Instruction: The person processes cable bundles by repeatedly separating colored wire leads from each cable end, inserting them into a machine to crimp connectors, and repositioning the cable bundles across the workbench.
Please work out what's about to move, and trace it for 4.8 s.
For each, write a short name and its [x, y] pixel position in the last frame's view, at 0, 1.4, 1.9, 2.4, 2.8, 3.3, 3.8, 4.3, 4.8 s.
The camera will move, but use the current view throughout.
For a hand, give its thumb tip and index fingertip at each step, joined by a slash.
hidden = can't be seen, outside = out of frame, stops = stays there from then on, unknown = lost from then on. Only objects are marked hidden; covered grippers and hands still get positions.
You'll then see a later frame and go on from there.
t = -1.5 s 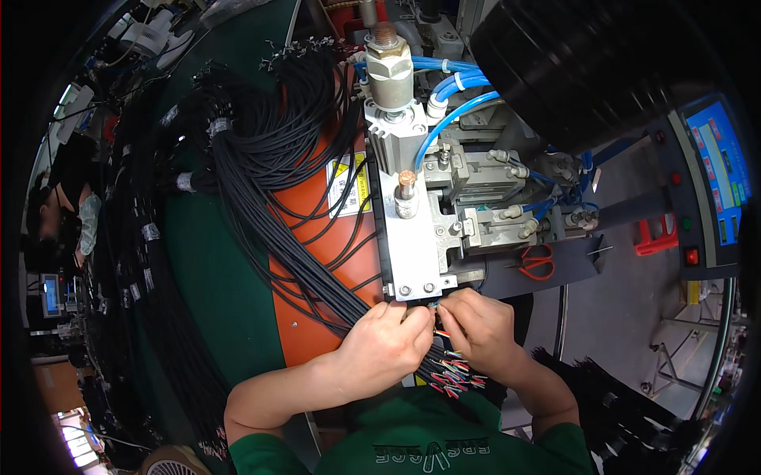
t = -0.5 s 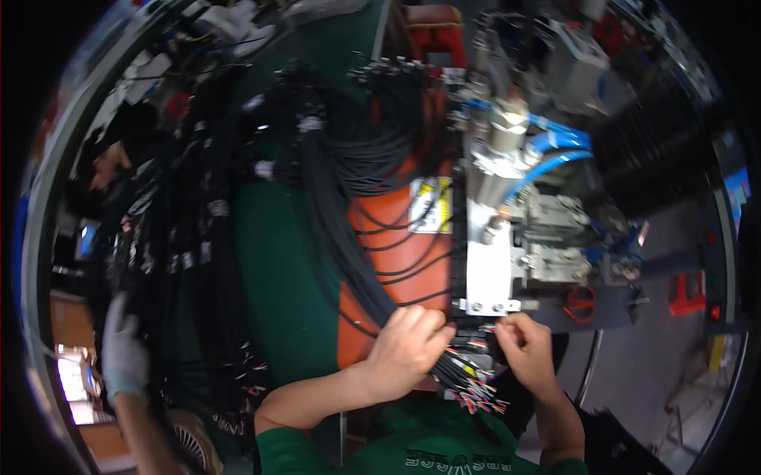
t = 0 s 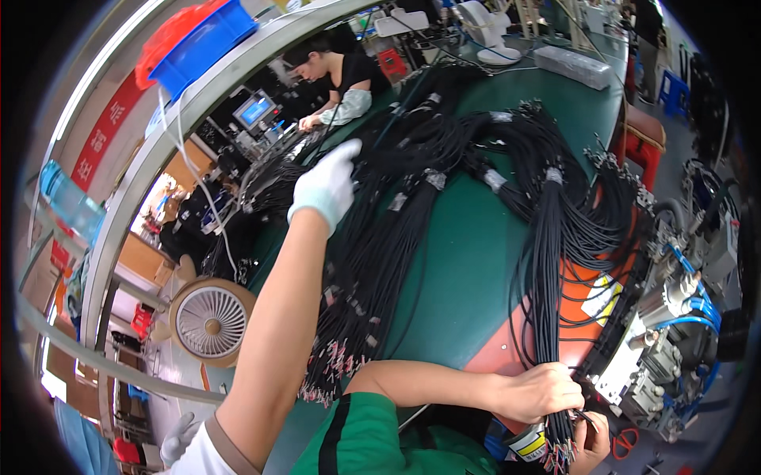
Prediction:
left hand: [562, 413]/[572, 405] [541, 423]/[564, 416] [530, 428]/[557, 423] [544, 420]/[572, 411] [544, 423]/[573, 415] [550, 420]/[570, 412] [549, 420]/[571, 412] [547, 420]/[566, 413] [546, 419]/[572, 412]
right hand: [578, 422]/[581, 414] [570, 430]/[577, 416] [565, 432]/[566, 422] [569, 422]/[572, 424] [572, 419]/[576, 417] stops

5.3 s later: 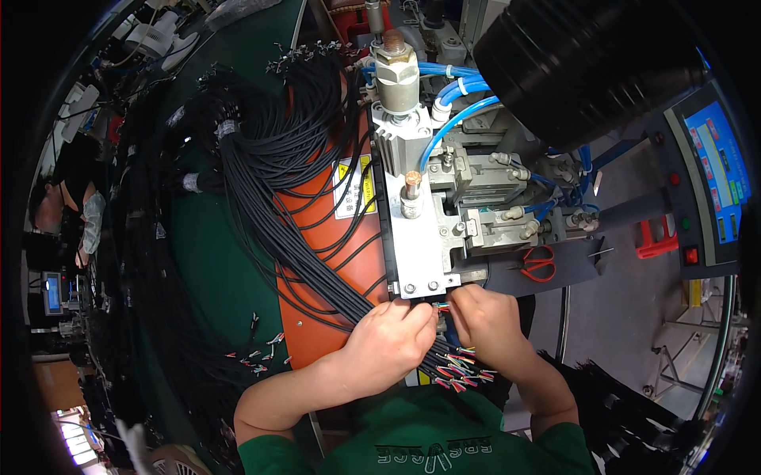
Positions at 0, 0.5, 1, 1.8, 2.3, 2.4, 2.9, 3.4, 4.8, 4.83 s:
left hand: [419, 337]/[436, 310] [393, 336]/[407, 313] [415, 352]/[415, 328] [425, 340]/[432, 323] [426, 349]/[419, 331] [424, 351]/[417, 335] [427, 347]/[419, 334] [424, 352]/[422, 337] [408, 348]/[425, 311] [407, 348]/[424, 311]
right hand: [450, 306]/[455, 300] [455, 301]/[457, 306] [438, 340]/[433, 321] [449, 319]/[442, 310] [438, 342]/[438, 306] [440, 342]/[436, 310] [444, 334]/[431, 320] [445, 327]/[436, 318] [445, 317]/[446, 310] [445, 317]/[446, 310]

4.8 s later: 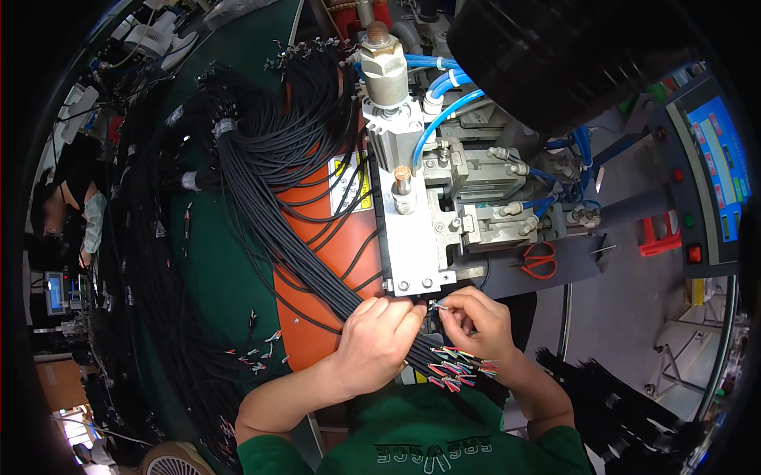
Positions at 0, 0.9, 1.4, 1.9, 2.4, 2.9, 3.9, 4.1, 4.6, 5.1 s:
left hand: [406, 344]/[423, 307] [412, 342]/[432, 311] [417, 332]/[426, 311] [418, 334]/[424, 314] [416, 336]/[431, 309] [403, 338]/[421, 308] [391, 357]/[401, 327] [408, 353]/[415, 324] [420, 342]/[433, 321] [420, 336]/[418, 324]

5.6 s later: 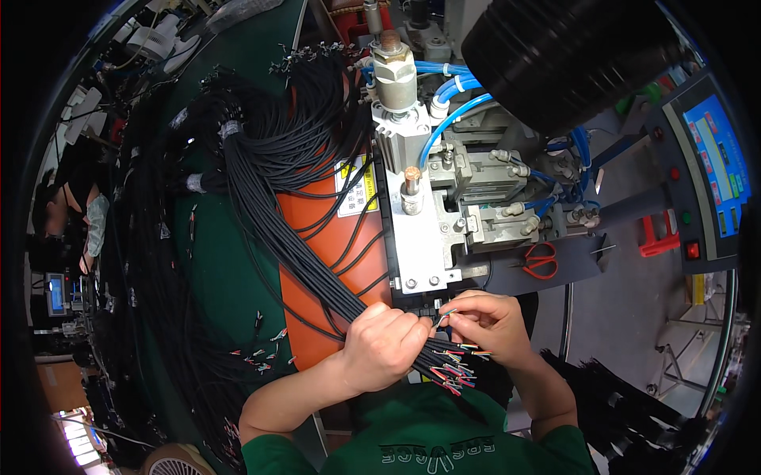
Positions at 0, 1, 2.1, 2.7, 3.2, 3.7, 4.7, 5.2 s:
left hand: [424, 337]/[426, 324] [415, 339]/[433, 304] [422, 337]/[436, 311] [420, 338]/[436, 307] [427, 330]/[424, 320] [416, 338]/[429, 308] [421, 338]/[439, 308] [423, 336]/[431, 313]
right hand: [453, 322]/[442, 312] [447, 310]/[452, 307] [448, 309]/[451, 300] [447, 306]/[451, 299] [449, 314]/[441, 311] [450, 313]/[454, 307] [447, 311]/[450, 304] [447, 311]/[448, 301]

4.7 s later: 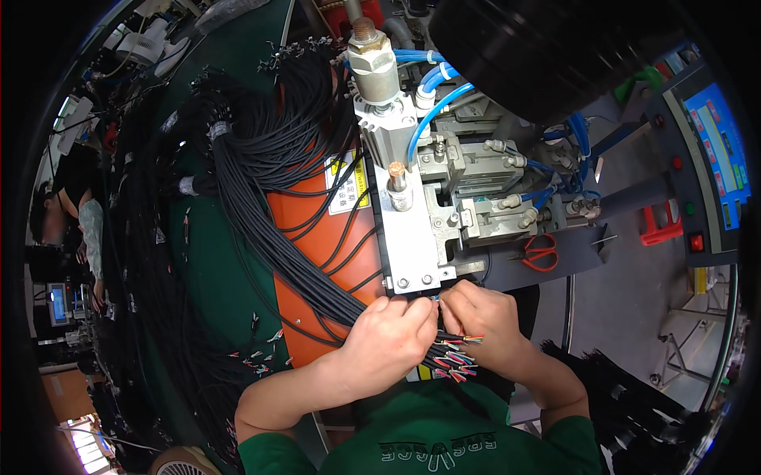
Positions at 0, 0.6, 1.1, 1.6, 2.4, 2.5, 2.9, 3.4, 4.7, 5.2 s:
left hand: [418, 335]/[436, 305] [420, 333]/[428, 310] [421, 334]/[427, 311] [422, 331]/[427, 311] [380, 333]/[389, 307] [391, 342]/[405, 317] [426, 340]/[418, 319] [427, 335]/[418, 317] [413, 338]/[426, 311] [416, 337]/[430, 308]
right hand: [445, 307]/[447, 300] [445, 307]/[445, 297] [445, 304]/[445, 295] [447, 303]/[448, 296] [436, 333]/[432, 298] [435, 337]/[427, 309] [454, 313]/[435, 302] [430, 325]/[430, 301] [443, 312]/[450, 310] [445, 305]/[447, 301]

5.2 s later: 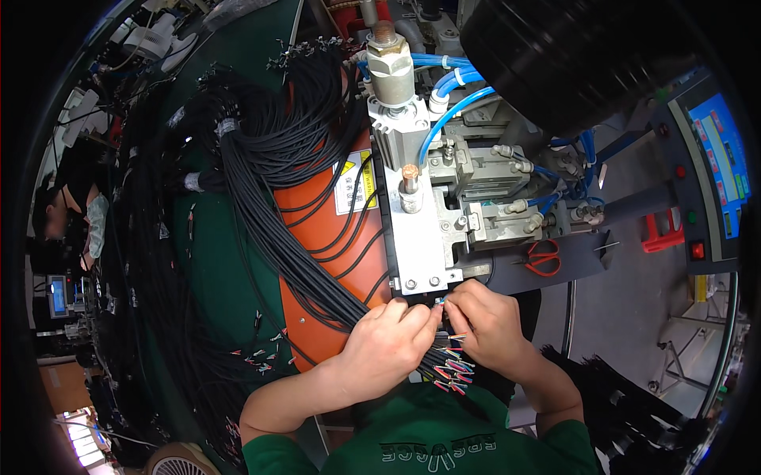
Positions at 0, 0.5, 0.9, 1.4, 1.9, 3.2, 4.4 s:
right hand: [449, 307]/[451, 303] [451, 306]/[450, 294] [449, 304]/[448, 292] [451, 309]/[451, 305] [453, 312]/[446, 303] [451, 312]/[450, 301] [433, 329]/[433, 313]

